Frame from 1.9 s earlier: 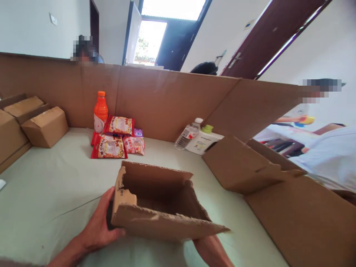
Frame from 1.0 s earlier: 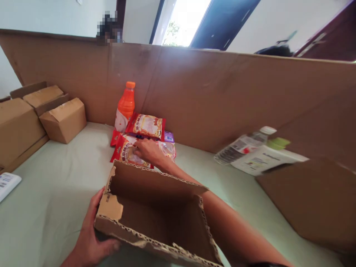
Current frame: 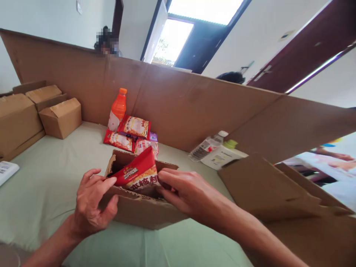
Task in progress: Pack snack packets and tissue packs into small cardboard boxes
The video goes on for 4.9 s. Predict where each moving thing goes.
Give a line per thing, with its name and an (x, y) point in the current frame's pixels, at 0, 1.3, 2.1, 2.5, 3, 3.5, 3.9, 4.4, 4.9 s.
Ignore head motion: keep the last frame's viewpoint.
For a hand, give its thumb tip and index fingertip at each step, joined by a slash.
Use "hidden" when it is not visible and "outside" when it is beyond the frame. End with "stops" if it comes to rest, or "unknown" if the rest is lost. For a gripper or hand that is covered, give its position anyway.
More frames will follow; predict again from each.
small cardboard box with clear tape: (146, 197) (146, 192) (143, 183) (144, 185) (146, 188) (147, 189) (141, 188) (140, 195) (71, 172)
red snack packet: (138, 174) (156, 166) (122, 182) (135, 181) (135, 181) hidden hidden hidden hidden
left hand: (113, 193)/(120, 181) (117, 206)/(125, 204) (112, 199)/(126, 190) (106, 202)/(107, 179) (115, 193)/(117, 188) (114, 188)/(121, 172) (113, 185)/(115, 167) (114, 209)/(120, 184) (58, 189)/(57, 175)
right hand: (159, 184)/(167, 196) (169, 179)/(173, 187) (136, 192)/(137, 197) (186, 176)/(177, 174) (174, 197)/(175, 178) (168, 172)/(173, 151) (163, 185)/(155, 181) (164, 185)/(162, 173) (117, 159)/(112, 157)

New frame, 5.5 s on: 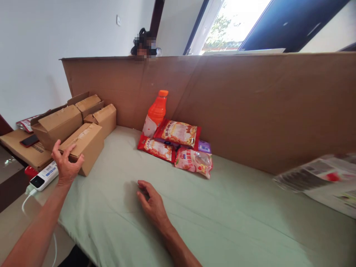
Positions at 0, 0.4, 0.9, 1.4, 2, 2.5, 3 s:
small cardboard box with clear tape: (83, 148) (84, 142) (83, 141) (82, 141) (88, 137) (93, 134) (93, 134)
left hand: (81, 153)/(76, 145) (82, 147)/(77, 139) (76, 145)/(72, 138) (75, 149)/(68, 138) (139, 191)/(140, 180) outside/(200, 250) outside/(216, 255)
right hand: (138, 192)/(137, 184) (139, 193)/(136, 184) (138, 194)/(136, 186) (138, 195)/(135, 186) (147, 182)/(146, 174) unknown

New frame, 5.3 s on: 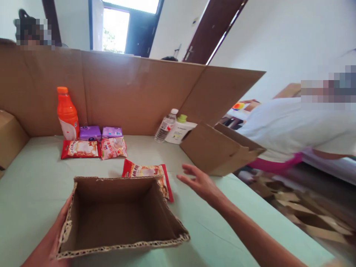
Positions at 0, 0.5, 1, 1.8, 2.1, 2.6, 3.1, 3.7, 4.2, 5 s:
small plain cardboard box: hidden (125, 220) (121, 226) (123, 219) (117, 225) (119, 233) (119, 231) (107, 242) (22, 190) (14, 145)
red snack packet: (147, 174) (142, 171) (184, 151) (112, 223) (112, 223) (112, 223) hidden hidden hidden hidden
right hand: (175, 177)/(176, 170) (144, 172)/(151, 174) (168, 186)/(171, 183) (144, 210)/(131, 204) (181, 265)/(169, 221) (158, 233)/(161, 192) (148, 227)/(133, 207) (127, 206)/(121, 181) (87, 203)/(88, 194) (88, 207)/(83, 194)

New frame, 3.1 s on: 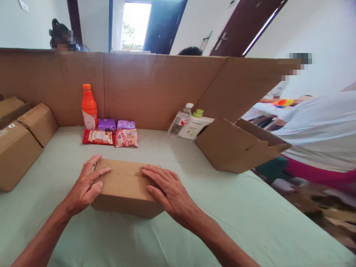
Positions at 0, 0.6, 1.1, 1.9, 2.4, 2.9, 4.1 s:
small plain cardboard box: (128, 187) (119, 191) (61, 156) (54, 128) stops
small cardboard box with torn tape patch: (236, 145) (236, 145) (236, 145) (236, 145) (251, 144) hidden (120, 186)
left hand: (100, 181)/(110, 170) (104, 234)/(104, 197) (56, 167)/(52, 156) (76, 149)/(63, 136) (119, 198)/(119, 180) (127, 200)/(124, 175) (84, 208)/(76, 163)
right hand: (150, 187)/(139, 174) (135, 172)/(132, 158) (104, 173)/(104, 169) (104, 178)/(100, 168) (200, 133)/(205, 124) unknown

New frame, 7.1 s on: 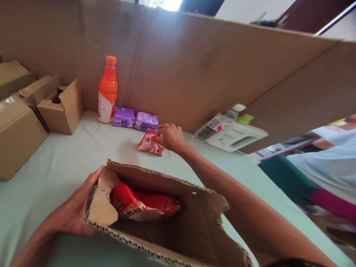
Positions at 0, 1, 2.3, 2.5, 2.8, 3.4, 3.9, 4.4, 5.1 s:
small cardboard box with torn tape patch: (161, 219) (155, 211) (143, 209) (143, 210) (143, 222) (121, 200) (30, 148) stops
pink snack packet: (152, 143) (160, 242) hidden hidden hidden hidden hidden hidden hidden
left hand: (105, 237)/(103, 167) (106, 233)/(99, 166) (104, 204)/(94, 165) (103, 205)/(110, 184) (101, 235)/(111, 207) (94, 250)/(86, 217) (32, 166)/outside (74, 221)/(73, 201) (62, 245)/(68, 223)
right hand: (157, 136)/(157, 136) (248, 229)/(233, 222) (193, 232)/(205, 203) (195, 249)/(182, 217) (202, 252)/(183, 220) (162, 184)/(155, 166) (84, 184)/(85, 169) (84, 188)/(78, 178) outside/(64, 250)

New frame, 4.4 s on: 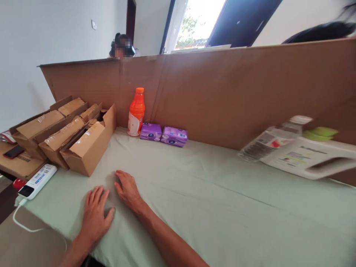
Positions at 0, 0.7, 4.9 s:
left hand: (108, 206)/(108, 191) (100, 218)/(105, 205) (77, 173)/(69, 160)
right hand: (116, 183)/(113, 175) (100, 251)/(102, 222) unknown

